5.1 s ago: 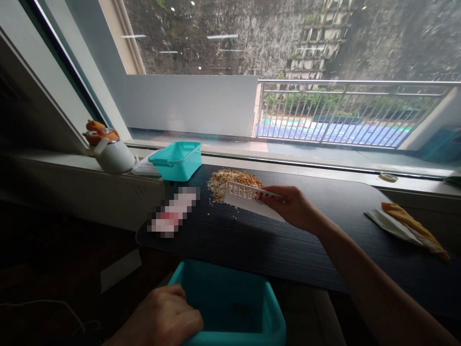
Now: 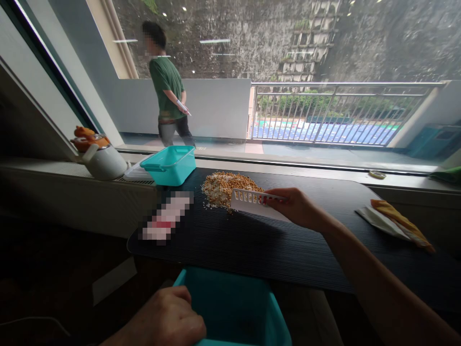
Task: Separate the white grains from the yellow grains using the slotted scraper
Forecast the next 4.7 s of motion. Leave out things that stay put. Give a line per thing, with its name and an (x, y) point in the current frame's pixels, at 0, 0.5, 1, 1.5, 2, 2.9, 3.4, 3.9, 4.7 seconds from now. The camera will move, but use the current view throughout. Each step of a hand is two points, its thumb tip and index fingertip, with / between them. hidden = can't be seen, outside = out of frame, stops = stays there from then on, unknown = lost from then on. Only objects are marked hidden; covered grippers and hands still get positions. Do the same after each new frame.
white slotted scraper: (259, 204) (256, 204) (256, 208) (264, 236) (243, 213) (238, 260) (253, 199) (253, 204) (249, 206)
right hand: (265, 201)/(259, 200) (261, 202)/(255, 200) (262, 206)/(255, 205) (276, 234)/(266, 233) (250, 210)/(243, 208) (254, 247)/(243, 252) (257, 196)/(252, 196) (258, 200)/(252, 200) (255, 203)/(250, 205)

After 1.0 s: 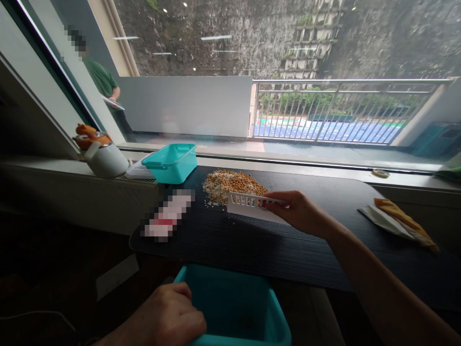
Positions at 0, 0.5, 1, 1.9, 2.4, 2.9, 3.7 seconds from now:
white slotted scraper: (257, 207) (266, 234) (244, 211) (239, 258) (255, 198) (254, 202) (251, 205)
right hand: (264, 204)/(257, 203) (278, 232)/(267, 231) (252, 208)/(244, 206) (255, 246)/(244, 250) (258, 195)/(254, 195) (259, 199)/(253, 198) (256, 202)/(251, 203)

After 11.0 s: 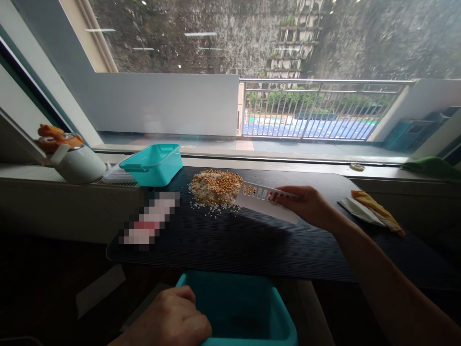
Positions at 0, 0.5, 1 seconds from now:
white slotted scraper: (268, 201) (267, 201) (264, 209)

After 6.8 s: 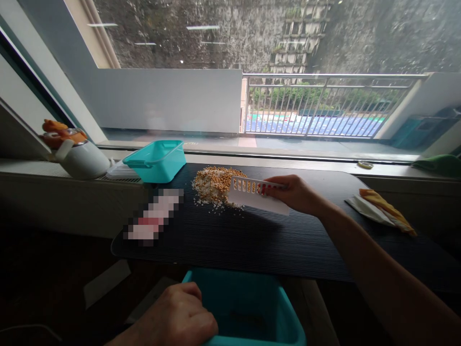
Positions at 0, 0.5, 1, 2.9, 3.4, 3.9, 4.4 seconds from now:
white slotted scraper: (259, 194) (259, 194) (255, 198) (253, 190) (251, 194) (252, 196) (247, 199)
deep teal plastic bin: hidden hidden (241, 310) hidden hidden (233, 308) (231, 310)
right hand: (262, 190)/(257, 188) (263, 190)/(257, 188) (258, 195)/(251, 192) (256, 187)/(250, 187) (255, 189)/(249, 187) (256, 192)/(249, 189) (254, 195)/(246, 191)

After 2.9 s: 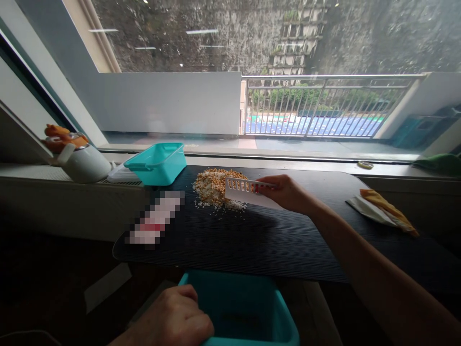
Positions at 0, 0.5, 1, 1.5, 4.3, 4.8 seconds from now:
white slotted scraper: (254, 192) (252, 196) (253, 198) (248, 201) (290, 191) (291, 211)
deep teal plastic bin: hidden hidden (236, 312) (233, 313) (279, 317) hidden
right hand: (256, 189)/(250, 189) (255, 191)/(249, 189) (256, 194)/(249, 191) (255, 197)/(247, 194) (297, 189)/(291, 185) (304, 209)/(294, 205)

